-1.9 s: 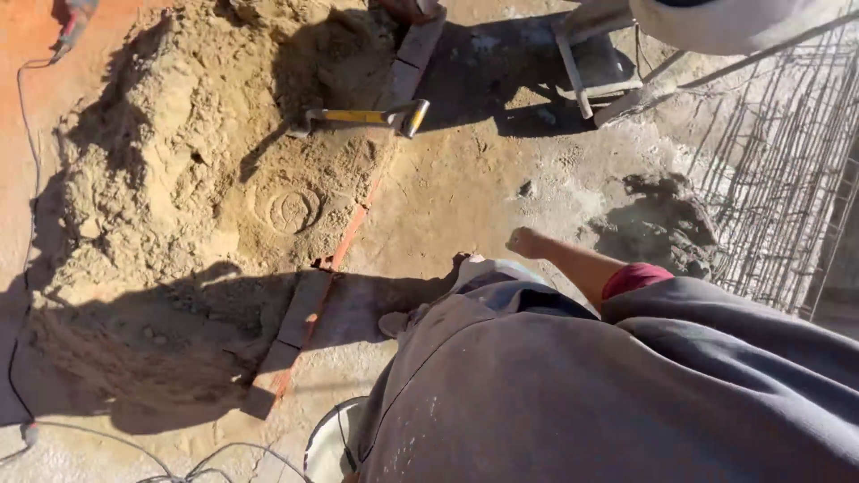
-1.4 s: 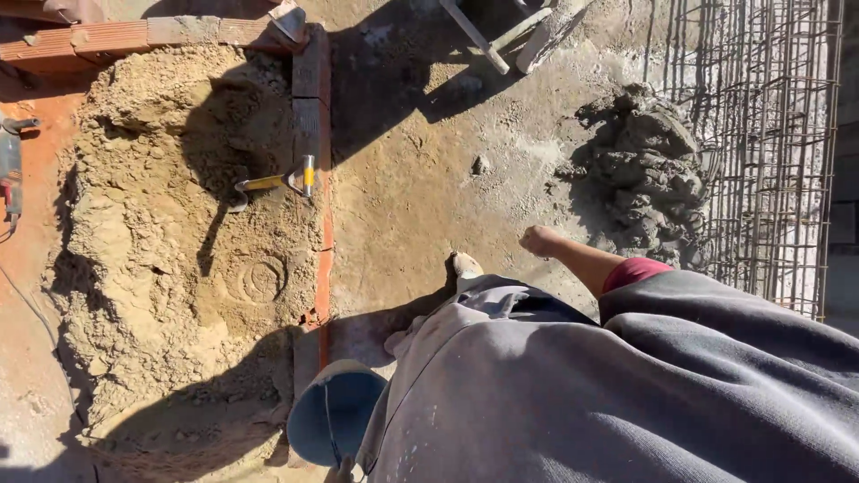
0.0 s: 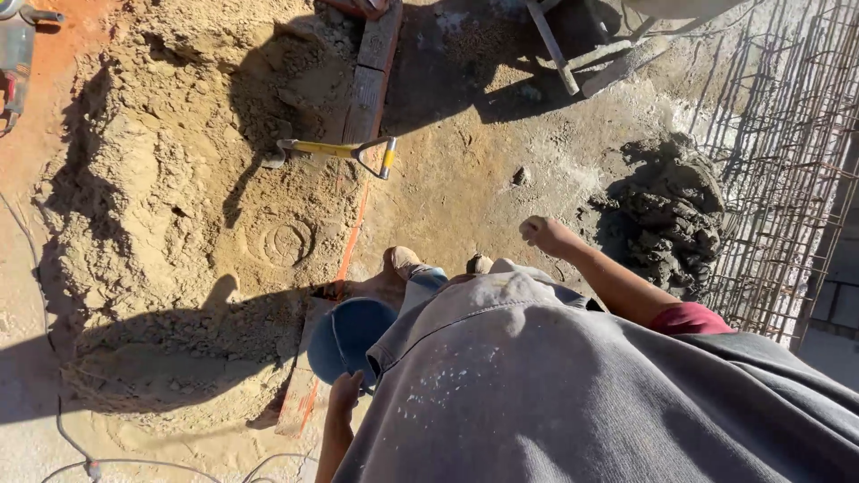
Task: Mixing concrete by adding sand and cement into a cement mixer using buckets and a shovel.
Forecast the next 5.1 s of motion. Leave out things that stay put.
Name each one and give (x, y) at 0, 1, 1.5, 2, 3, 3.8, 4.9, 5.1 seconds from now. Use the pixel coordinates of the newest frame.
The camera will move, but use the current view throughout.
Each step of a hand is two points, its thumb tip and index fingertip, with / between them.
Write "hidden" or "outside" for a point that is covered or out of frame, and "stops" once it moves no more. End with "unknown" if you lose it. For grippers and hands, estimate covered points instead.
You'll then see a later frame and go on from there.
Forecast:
gray bucket with wire handle: (352, 342) (313, 281) (265, 88) (329, 65) (352, 95) stops
yellow-handled shovel: (325, 149) (325, 149) (325, 149) (340, 153) (365, 182) (447, 112) (391, 173) (342, 165)
left hand: (361, 369)/(362, 381) (299, 301)/(294, 307) (278, 104)/(273, 110) (333, 63)/(328, 65) (345, 162)/(346, 167) (424, 89)/(428, 99) (396, 189)/(395, 196) (347, 191)/(347, 194)
right hand: (523, 229)/(523, 232) (493, 158)/(499, 166) (479, 168)/(485, 176) (401, 135)/(402, 148) (446, 161)/(442, 172) (575, 160)/(576, 177) (529, 154)/(533, 165) (416, 141)/(418, 153)

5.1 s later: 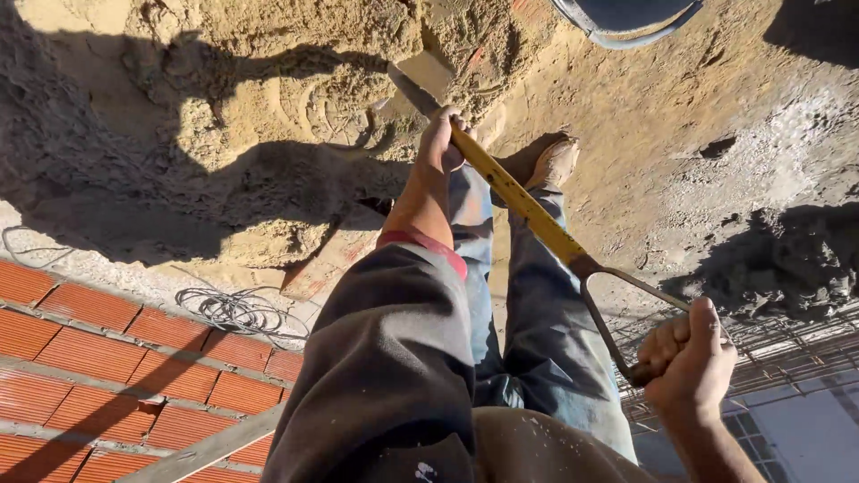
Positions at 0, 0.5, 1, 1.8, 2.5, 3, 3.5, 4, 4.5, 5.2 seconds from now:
gray bucket with wire handle: (628, 16) (628, 16) (628, 16) (628, 16) outside (743, 19) outside outside hidden hidden
yellow-handled shovel: (503, 185) (508, 260) (755, 335) (559, 260) (461, 145) (435, 185) stops
left hand: (458, 117)/(455, 125) (468, 189)/(463, 199) (772, 234)/(754, 246) (525, 204)/(525, 214) (590, 70)/(590, 44) (708, 68)/(655, 68) outside outside outside unknown
right hand: (694, 305)/(685, 349) (662, 384)/(648, 406) unknown

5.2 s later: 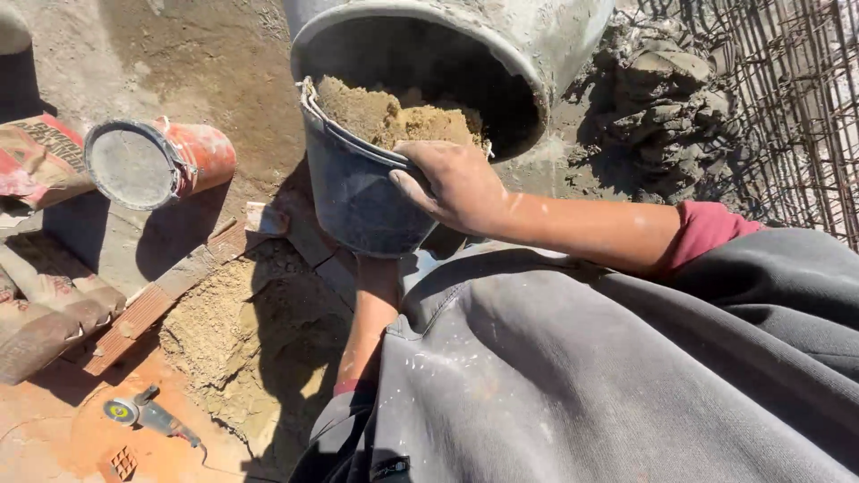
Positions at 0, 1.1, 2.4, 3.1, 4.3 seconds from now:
gray bucket with wire handle: (383, 168) (364, 172) (334, 369) (316, 397) (338, 381)
left hand: (336, 237)/(355, 218) (336, 146)/(384, 91) (331, 413)/(322, 402) (322, 403)/(329, 405) (323, 410)/(326, 407)
right hand: (399, 191)/(399, 167) (473, 154)/(479, 155) (366, 393)/(353, 386) (537, 300)/(542, 293) (425, 254)/(435, 250)

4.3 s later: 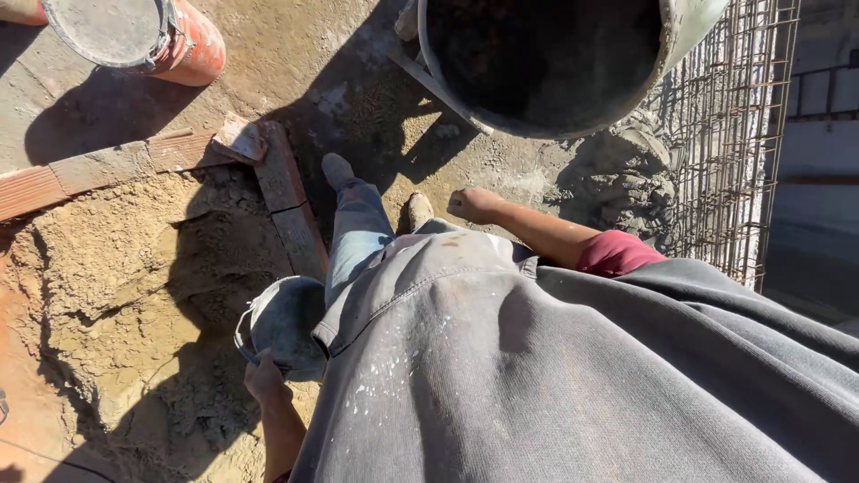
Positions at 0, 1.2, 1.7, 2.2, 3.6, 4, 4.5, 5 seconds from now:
gray bucket with wire handle: (286, 329) (149, 160) (70, 90) outside (13, 90) stops
torn open red and brown paper bag: (20, 11) (20, 11) (20, 11) (20, 11) outside outside outside outside
left hand: (265, 353)/(266, 352) (87, 145)/(118, 164) outside/(14, 100) outside outside outside outside outside
right hand: (451, 213)/(458, 214) outside outside outside outside outside outside outside

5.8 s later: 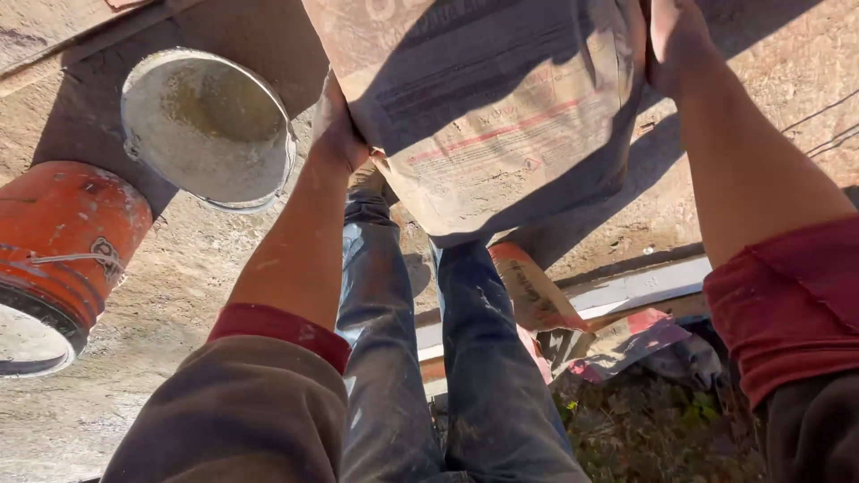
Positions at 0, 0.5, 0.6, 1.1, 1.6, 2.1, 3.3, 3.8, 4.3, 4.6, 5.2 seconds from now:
full brown Hidrat lime bag: (481, 101) (465, 134) (472, 131) (470, 146) (473, 169) (461, 289) (281, 235) (304, 224) (295, 240) (311, 276) (329, 273)
left hand: (316, 55)/(358, 52) (329, 117)/(370, 118) (338, 126)/(375, 131) (352, 155)/(376, 174) (360, 185)/(385, 182) (339, 340)/(368, 304) (234, 263)/(194, 249) (223, 247)/(204, 243) unknown
right hand: outside (623, 88)/(604, 65) (616, 127)/(596, 100) (605, 163)/(576, 156) (589, 182)/(558, 178) (599, 278)/(570, 256) (312, 220)/(315, 176) unknown

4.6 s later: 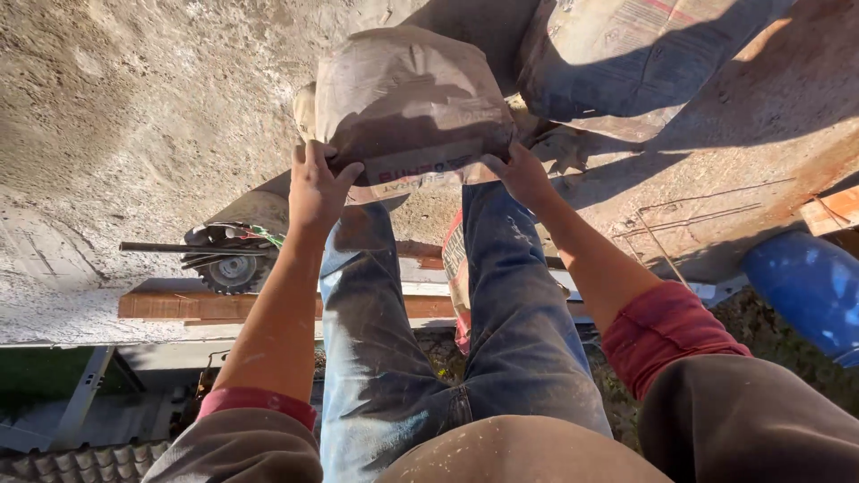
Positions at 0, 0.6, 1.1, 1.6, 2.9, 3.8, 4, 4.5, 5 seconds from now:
full brown Hidrat lime bag: (413, 114) (412, 127) (395, 161) (427, 137) (426, 129) (379, 129) (374, 106) (381, 108) (397, 100)
left hand: (360, 168)/(327, 152) (346, 169)/(324, 179) (326, 208)/(315, 217) (388, 208)/(373, 225) (450, 258)/(445, 271) (354, 231)/(354, 253) (365, 217)/(363, 241) (398, 90)/(396, 91) (412, 64)/(397, 69)
right hand: (481, 158)/(492, 152) (482, 162)/(481, 165) (460, 220)/(461, 217) (507, 152)/(523, 161) (524, 119)/(542, 114) (381, 120)/(414, 122) (412, 102)/(440, 91) (437, 116)/(454, 102) (422, 123)/(419, 118)

